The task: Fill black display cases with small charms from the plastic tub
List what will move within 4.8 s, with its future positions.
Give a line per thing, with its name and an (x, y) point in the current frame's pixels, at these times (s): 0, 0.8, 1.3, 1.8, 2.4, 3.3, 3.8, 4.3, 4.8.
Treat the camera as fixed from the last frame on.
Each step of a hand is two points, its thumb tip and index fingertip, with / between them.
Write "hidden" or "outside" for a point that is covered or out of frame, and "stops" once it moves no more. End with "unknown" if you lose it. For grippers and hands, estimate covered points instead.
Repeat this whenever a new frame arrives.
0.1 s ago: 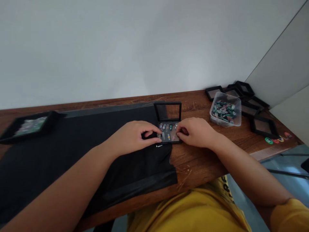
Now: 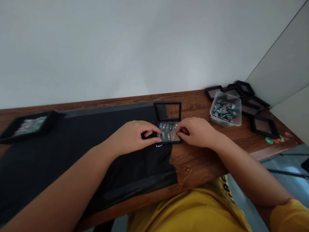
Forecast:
right hand: (180, 133)/(178, 134) (180, 137)/(174, 137) (179, 137)/(169, 130) (178, 136)/(169, 129) (175, 139)/(169, 134) (171, 143)/(168, 137) (173, 135)/(170, 129) (181, 136)/(174, 133) (178, 134)/(173, 128)

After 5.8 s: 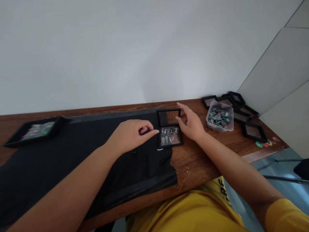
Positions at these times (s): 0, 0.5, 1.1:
black hinged display case with charms: (170, 131) (168, 136) (172, 137)
left hand: (157, 131)/(151, 132) (156, 131)/(154, 124) (157, 136)/(156, 125)
right hand: (178, 117)/(176, 103) (177, 128)/(176, 125) (178, 127)/(176, 128)

